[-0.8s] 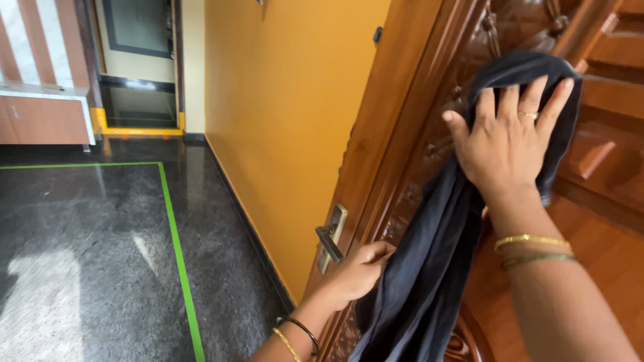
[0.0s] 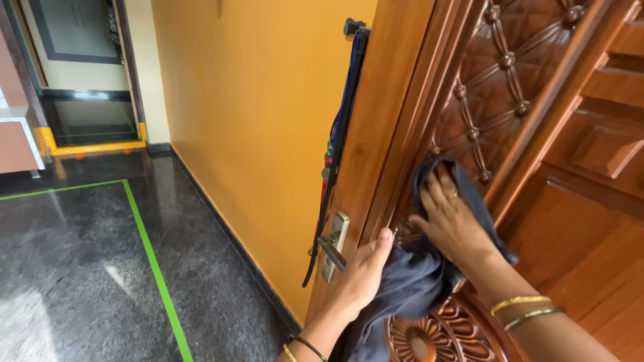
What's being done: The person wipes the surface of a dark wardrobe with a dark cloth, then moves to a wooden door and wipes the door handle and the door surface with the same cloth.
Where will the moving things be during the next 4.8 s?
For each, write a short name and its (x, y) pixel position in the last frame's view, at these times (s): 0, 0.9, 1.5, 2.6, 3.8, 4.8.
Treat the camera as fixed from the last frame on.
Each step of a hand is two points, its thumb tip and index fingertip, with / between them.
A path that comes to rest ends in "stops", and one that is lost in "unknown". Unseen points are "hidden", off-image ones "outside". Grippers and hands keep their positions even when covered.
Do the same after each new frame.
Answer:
dark navy cloth: (423, 256) (425, 244) (423, 242) (459, 199) (472, 120) (536, 185)
carved wooden door: (493, 191) (494, 221) (493, 215) (506, 231) (535, 242) (587, 233)
left hand: (383, 235)/(391, 240) (390, 290)/(376, 262) (387, 288)/(376, 262) (385, 262)/(379, 253) (449, 285)/(431, 245) (415, 294)/(422, 277)
right hand: (416, 211)/(437, 178) (431, 200)/(458, 172) (426, 199)/(452, 174) (468, 142)/(504, 108) outside outside

